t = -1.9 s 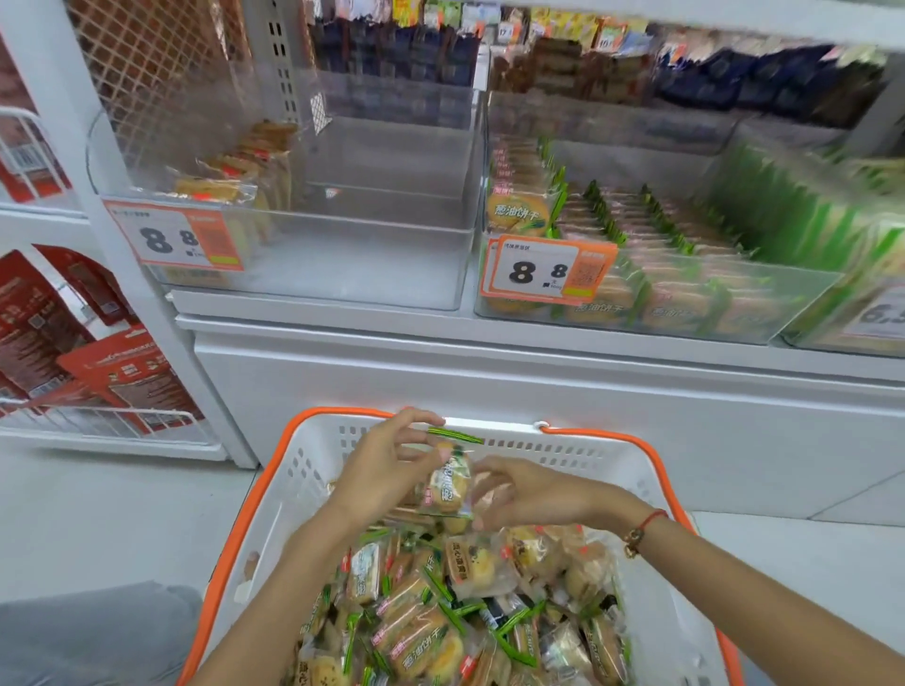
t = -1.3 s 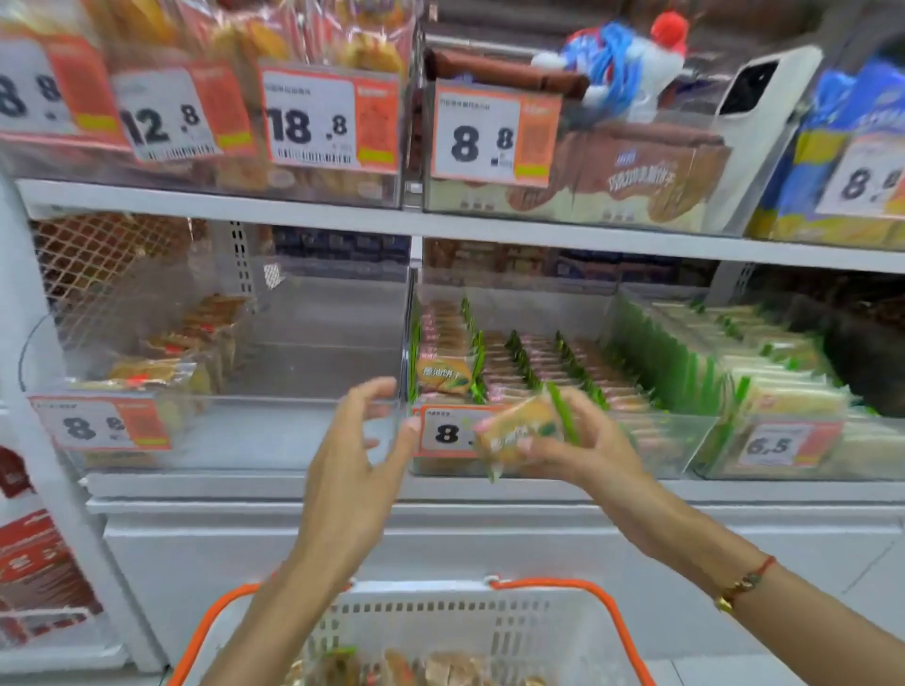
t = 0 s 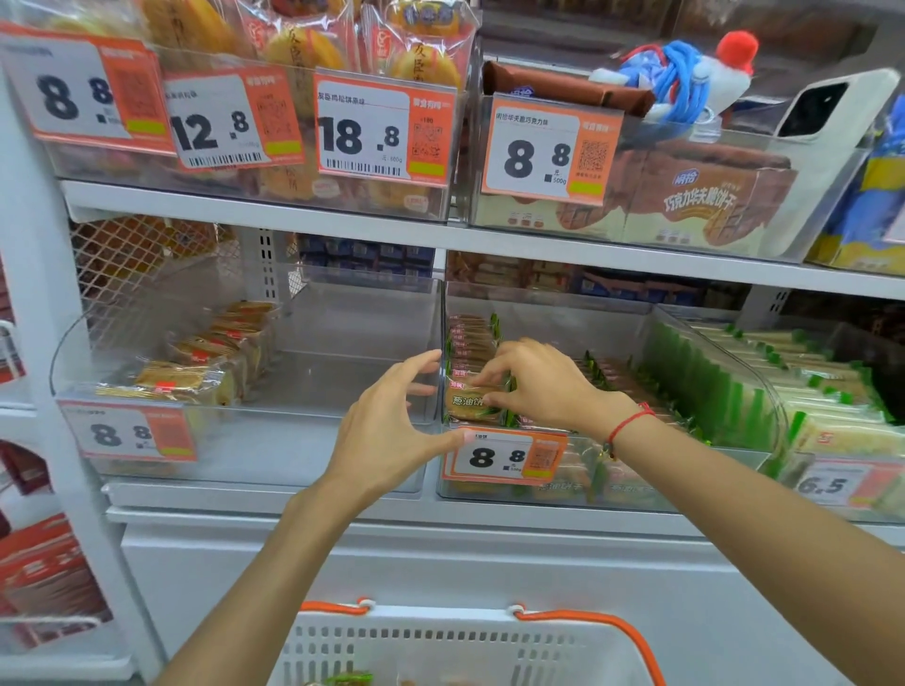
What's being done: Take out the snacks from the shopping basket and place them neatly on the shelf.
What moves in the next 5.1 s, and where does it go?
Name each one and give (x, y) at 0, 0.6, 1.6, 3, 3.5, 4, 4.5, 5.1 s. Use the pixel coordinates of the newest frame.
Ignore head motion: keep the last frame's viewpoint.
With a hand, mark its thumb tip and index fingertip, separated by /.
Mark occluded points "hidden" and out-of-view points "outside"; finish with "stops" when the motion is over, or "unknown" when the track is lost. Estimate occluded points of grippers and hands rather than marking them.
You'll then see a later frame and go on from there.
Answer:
yellow pastry in clear wrapper with red logo: hidden hidden outside (272, 321) (306, 346) (294, 341) (297, 339) (302, 339)
left hand: (475, 432)/(441, 344) (454, 455)/(431, 379) outside (63, 295)/outside (95, 299)/(31, 294) (92, 303)/(26, 291) (94, 302)/(26, 290) (121, 300)/(76, 268)
right hand: (476, 396)/(467, 379) (510, 410)/(501, 379) outside (271, 324)/(292, 285) (305, 332)/(319, 329) (287, 327)/(300, 317) (296, 336)/(297, 312) (295, 348)/(291, 337)

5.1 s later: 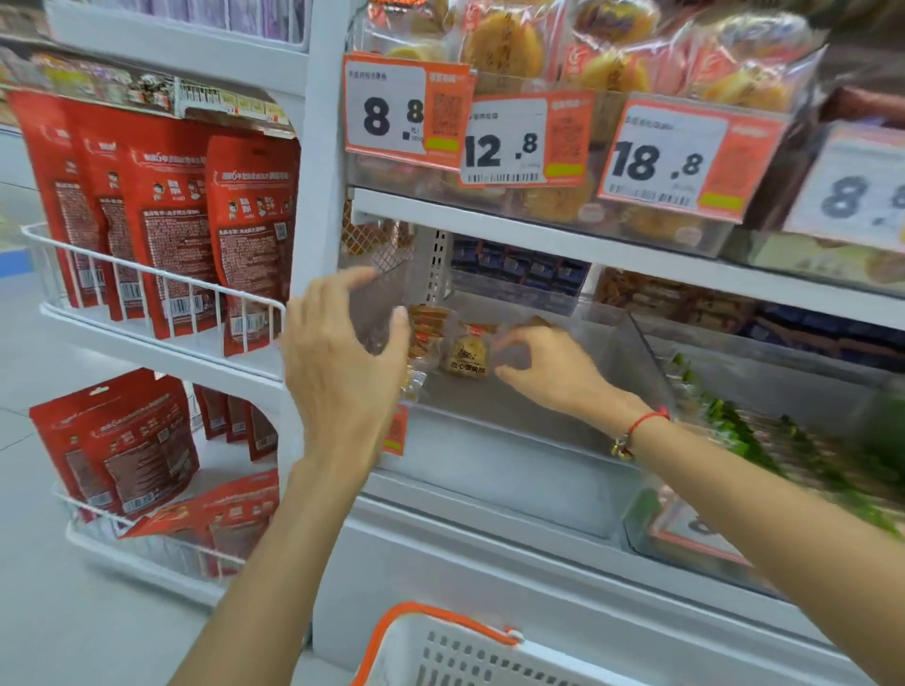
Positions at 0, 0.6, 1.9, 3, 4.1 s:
green-edged biscuit packet: hidden hidden outside (702, 459) (733, 471)
left hand: (399, 302)/(371, 269) outside outside/(658, 662) (729, 496)/(674, 393) (598, 653)/(619, 633)
right hand: (497, 364)/(491, 351) outside outside/(675, 669) (701, 454)/(710, 440) (715, 666)/(709, 644)

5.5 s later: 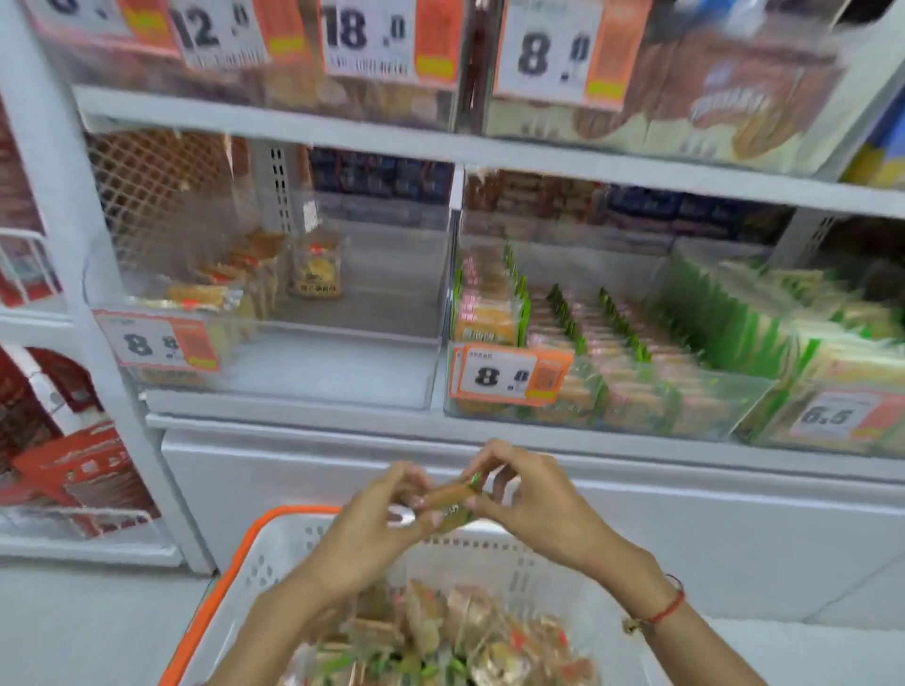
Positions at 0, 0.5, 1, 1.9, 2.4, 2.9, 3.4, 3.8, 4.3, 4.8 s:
green-edged biscuit packet: (450, 502) (521, 306) (492, 326) (490, 330) (490, 330) (490, 330) hidden hidden hidden hidden
green-edged biscuit packet: hidden hidden hidden outside outside (406, 597) (529, 309) (492, 323) stops
left hand: (446, 518)/(434, 491) (511, 301)/(517, 278) (479, 314)/(486, 309) outside/(387, 671) outside (405, 542)/(411, 510) (456, 286)/(457, 259) (452, 308)/(464, 266) (455, 307)/(468, 270) (415, 522)/(432, 505)
right hand: (464, 500)/(465, 483) (540, 310)/(545, 292) (501, 337)/(508, 324) (466, 672)/(455, 661) outside (414, 592)/(414, 579) (545, 317)/(552, 282) (500, 329)/(500, 303) (506, 336)/(485, 329) (483, 527)/(471, 514)

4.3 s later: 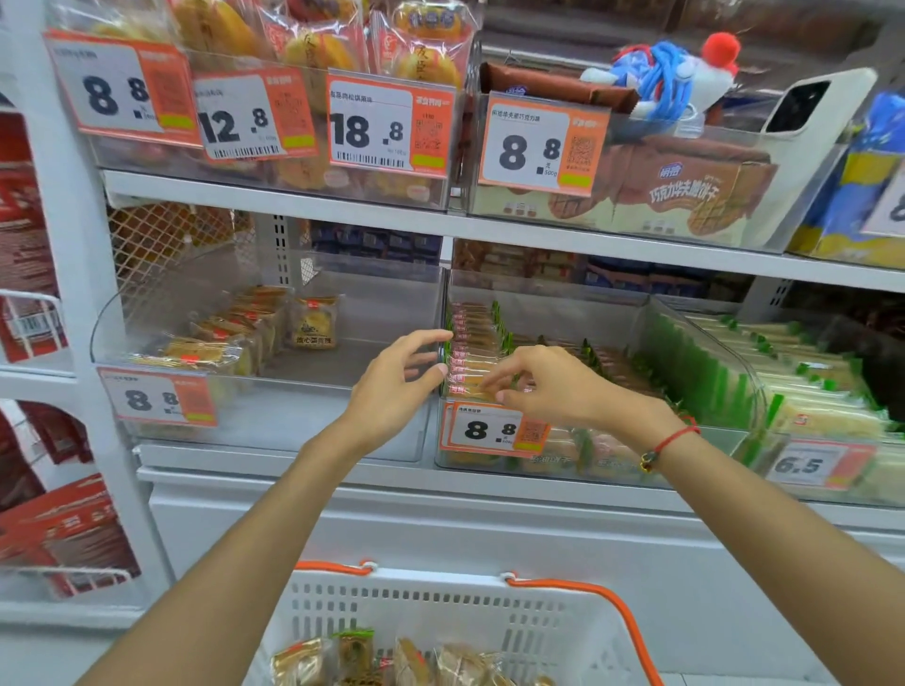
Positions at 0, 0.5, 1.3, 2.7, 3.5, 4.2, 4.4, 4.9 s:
green-edged biscuit packet: hidden hidden outside (503, 371) (487, 374) (489, 378) (501, 377) (489, 383)
left hand: (445, 366)/(458, 332) (405, 582)/(423, 563) outside (501, 358)/(507, 341) (468, 372)/(475, 355) (471, 377)/(483, 359) (497, 371)/(511, 350) (474, 355)/(497, 355)
right hand: (493, 393)/(474, 387) (474, 586)/(462, 572) outside (512, 370)/(504, 341) (511, 371)/(519, 389) (502, 365)/(514, 373) (507, 366)/(511, 373) (508, 358)/(505, 365)

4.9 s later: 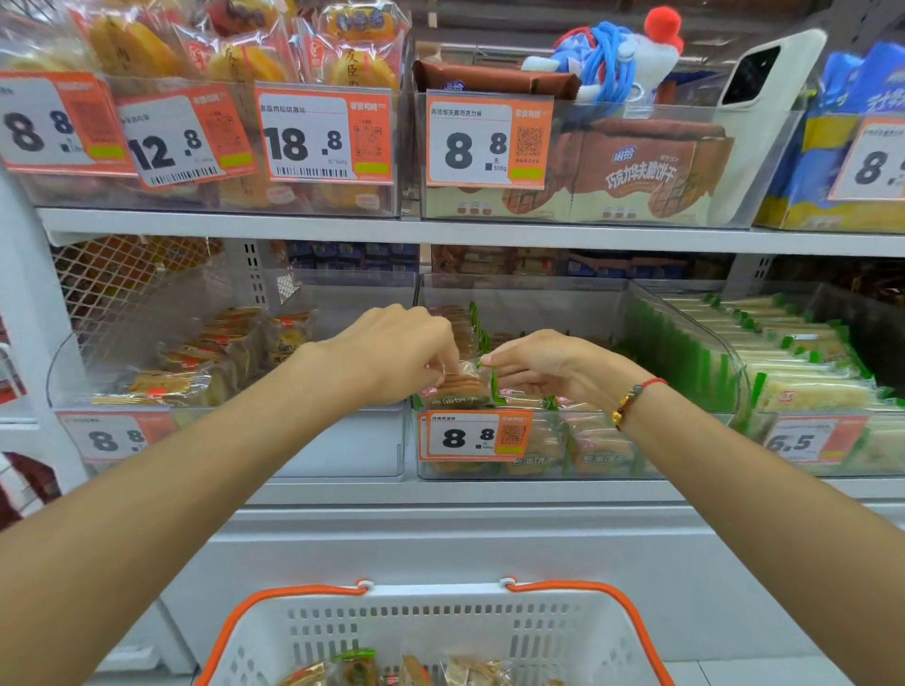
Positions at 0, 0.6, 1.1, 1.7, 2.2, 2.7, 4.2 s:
left hand: (441, 363)/(466, 361) (452, 373)/(462, 333) (436, 371)/(434, 380) (422, 417)/(425, 395) (445, 426)/(439, 392) (429, 444)/(443, 410) (444, 671)/(458, 633)
right hand: (480, 361)/(478, 369) (477, 351)/(476, 353) (469, 400)/(461, 388) (482, 412)/(465, 374) (459, 426)/(456, 371) (483, 451)/(465, 409) (457, 641)/(454, 641)

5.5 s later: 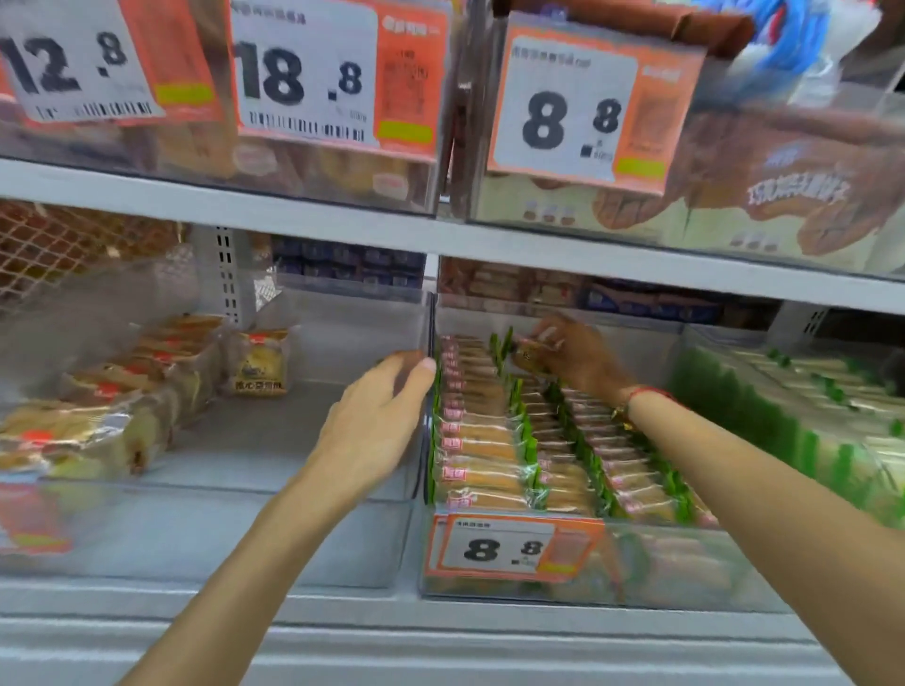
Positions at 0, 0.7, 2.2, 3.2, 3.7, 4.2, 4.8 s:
green-edged biscuit packet: hidden hidden hidden outside outside outside (581, 379)
left hand: (426, 357)/(431, 353) (422, 354)/(432, 350) outside outside outside outside (436, 360)/(414, 331)
right hand: (516, 347)/(532, 346) (524, 347)/(511, 341) outside outside outside outside (582, 380)/(576, 354)

